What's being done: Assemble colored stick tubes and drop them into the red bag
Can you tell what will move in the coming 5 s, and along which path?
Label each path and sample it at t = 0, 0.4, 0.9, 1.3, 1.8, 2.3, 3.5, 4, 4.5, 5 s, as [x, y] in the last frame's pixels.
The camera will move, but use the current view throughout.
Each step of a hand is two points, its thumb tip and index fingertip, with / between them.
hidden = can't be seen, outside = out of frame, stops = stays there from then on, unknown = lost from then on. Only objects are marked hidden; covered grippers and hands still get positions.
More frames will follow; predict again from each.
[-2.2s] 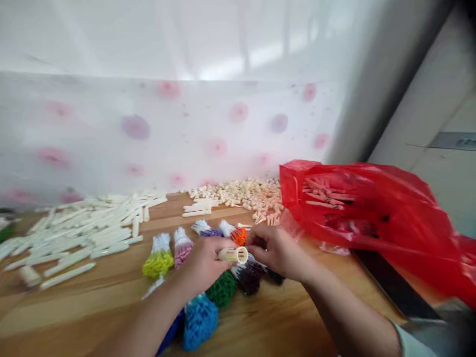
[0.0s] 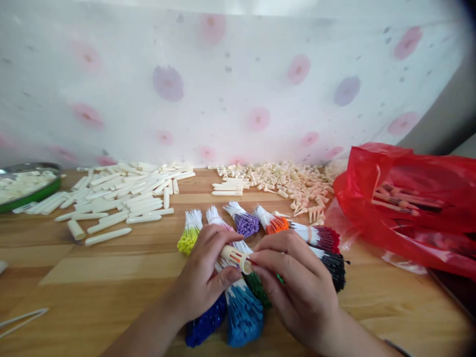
cream slotted tube: [235, 257] [237, 253] [237, 247] [236, 246] [277, 283] [331, 311] [213, 247] [233, 260] [236, 269] [238, 251]
red-tipped stick: [246, 260] [243, 254] [241, 247] [240, 247] hidden hidden hidden hidden hidden hidden
black-tipped stick: hidden hidden hidden hidden hidden hidden [242, 249] [308, 307] [273, 275] [252, 256]
left hand: [240, 268]/[244, 239] [234, 257]/[237, 237] [232, 252]/[232, 233] [231, 252]/[231, 233] [275, 288]/[271, 263] [323, 312]/[327, 267] [241, 254]/[242, 263] [248, 262]/[252, 251] [252, 267]/[251, 265] [240, 260]/[246, 241]
right hand: [259, 267]/[251, 263] [263, 256]/[256, 262] [254, 248]/[251, 253] [253, 250]/[248, 254] [343, 251]/[334, 252] [356, 259]/[352, 265] [249, 247]/[248, 241] [357, 352]/[331, 338] unknown

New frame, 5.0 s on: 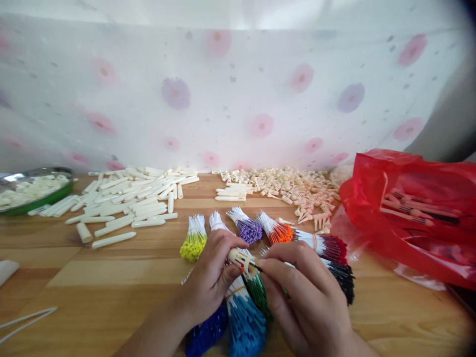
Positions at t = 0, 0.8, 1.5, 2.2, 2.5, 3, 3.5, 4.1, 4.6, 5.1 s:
cream slotted tube: [241, 260] [244, 254] [246, 253] [259, 288] [247, 283] [284, 310] [277, 292] [284, 325] [276, 302] [211, 257]
black-tipped stick: [254, 266] [248, 254] [249, 253] hidden hidden hidden hidden hidden hidden hidden
dark purple-tipped stick: hidden hidden hidden hidden hidden hidden hidden hidden [303, 288] [245, 248]
left hand: [242, 269]/[249, 249] [241, 257]/[238, 242] [242, 257]/[238, 244] [243, 282]/[262, 285] [252, 282]/[266, 288] [270, 297]/[294, 293] [262, 285]/[295, 288] [264, 294]/[292, 293] [273, 279]/[294, 276] [239, 255]/[240, 265]
right hand: [270, 277]/[257, 272] [263, 252]/[260, 261] [264, 252]/[259, 256] [313, 287]/[311, 289] [305, 280]/[307, 292] [301, 280]/[302, 287] [348, 306]/[347, 314] [305, 271]/[300, 278] [332, 294]/[331, 305] [254, 258]/[253, 248]

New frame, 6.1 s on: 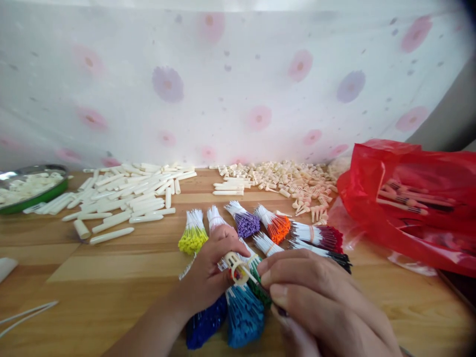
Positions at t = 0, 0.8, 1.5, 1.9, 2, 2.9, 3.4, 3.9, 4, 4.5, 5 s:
cream slotted tube: [234, 265] [236, 255] [240, 254] [240, 246] [240, 245] [237, 234] [251, 292] [253, 292] [253, 291] [238, 277] [201, 240]
dark purple-tipped stick: [260, 286] [258, 263] [243, 254] [243, 246] [243, 245] hidden hidden hidden hidden hidden hidden
left hand: [248, 268]/[251, 262] [240, 251]/[241, 245] [240, 262]/[244, 239] [241, 253]/[237, 235] [241, 252]/[237, 234] [237, 241]/[236, 236] [242, 281]/[259, 283] [242, 285]/[258, 285] [241, 284]/[257, 285] [244, 278]/[251, 278] [235, 255]/[234, 262]
right hand: [273, 312]/[271, 308] [278, 274]/[268, 273] [262, 258]/[254, 263] [261, 249]/[255, 257] [260, 247]/[256, 258] [289, 246]/[281, 248] [272, 277]/[270, 275] [276, 269]/[276, 274] [286, 272]/[286, 277] [285, 279]/[283, 295] [247, 251]/[242, 242]

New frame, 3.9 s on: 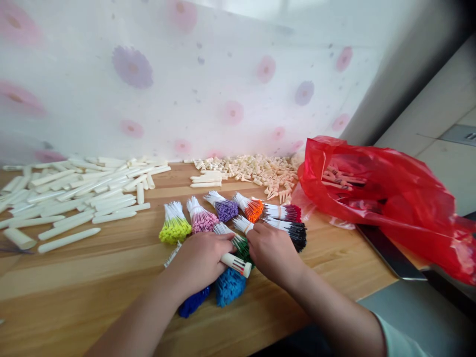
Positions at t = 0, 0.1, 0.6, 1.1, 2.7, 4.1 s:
cream slotted tube: [235, 263] [235, 262] [223, 249] [186, 222] [212, 239] [219, 224]
left hand: [225, 259]/[238, 257] [224, 259]/[238, 257] [228, 248]/[233, 247] [219, 230]/[218, 237] [223, 229]/[222, 238] [220, 230]/[217, 218]
right hand: [253, 241]/[253, 246] [260, 241]/[261, 246] [260, 242]/[259, 253] [230, 223]/[225, 217] unknown

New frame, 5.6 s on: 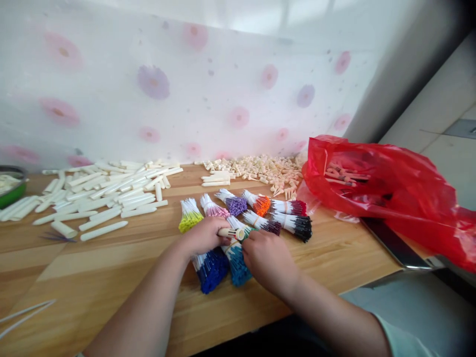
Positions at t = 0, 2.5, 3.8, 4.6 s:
cream slotted tube: [231, 233] [227, 223] [231, 211] [230, 209]
light blue-tipped stick: hidden [253, 216] [234, 210] [233, 209]
left hand: [228, 242]/[224, 242] [241, 220]/[241, 216] [232, 215]/[228, 207] [232, 213]/[223, 207]
right hand: [248, 248]/[249, 255] [258, 226]/[260, 215] [248, 210]/[244, 210] [245, 208]/[240, 208]

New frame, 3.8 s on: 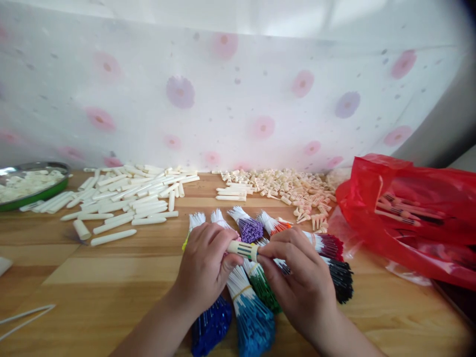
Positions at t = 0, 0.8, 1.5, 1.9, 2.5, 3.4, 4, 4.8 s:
cream slotted tube: [242, 250] [241, 244] [220, 241] [217, 268] [213, 261] [216, 260] [201, 260] [215, 242]
left hand: [243, 260]/[239, 240] [244, 255]/[234, 238] [221, 257]/[217, 261] [210, 283]/[212, 281] [206, 283]/[209, 279] [207, 283]/[210, 278] [201, 270]/[206, 266] [233, 249]/[233, 247]
right hand: [265, 256]/[260, 259] [261, 254]/[255, 253] [219, 311]/[224, 310] [222, 301]/[220, 299] [220, 290]/[223, 293] [220, 295]/[226, 296] [276, 329]/[279, 340] [242, 250]/[237, 247]

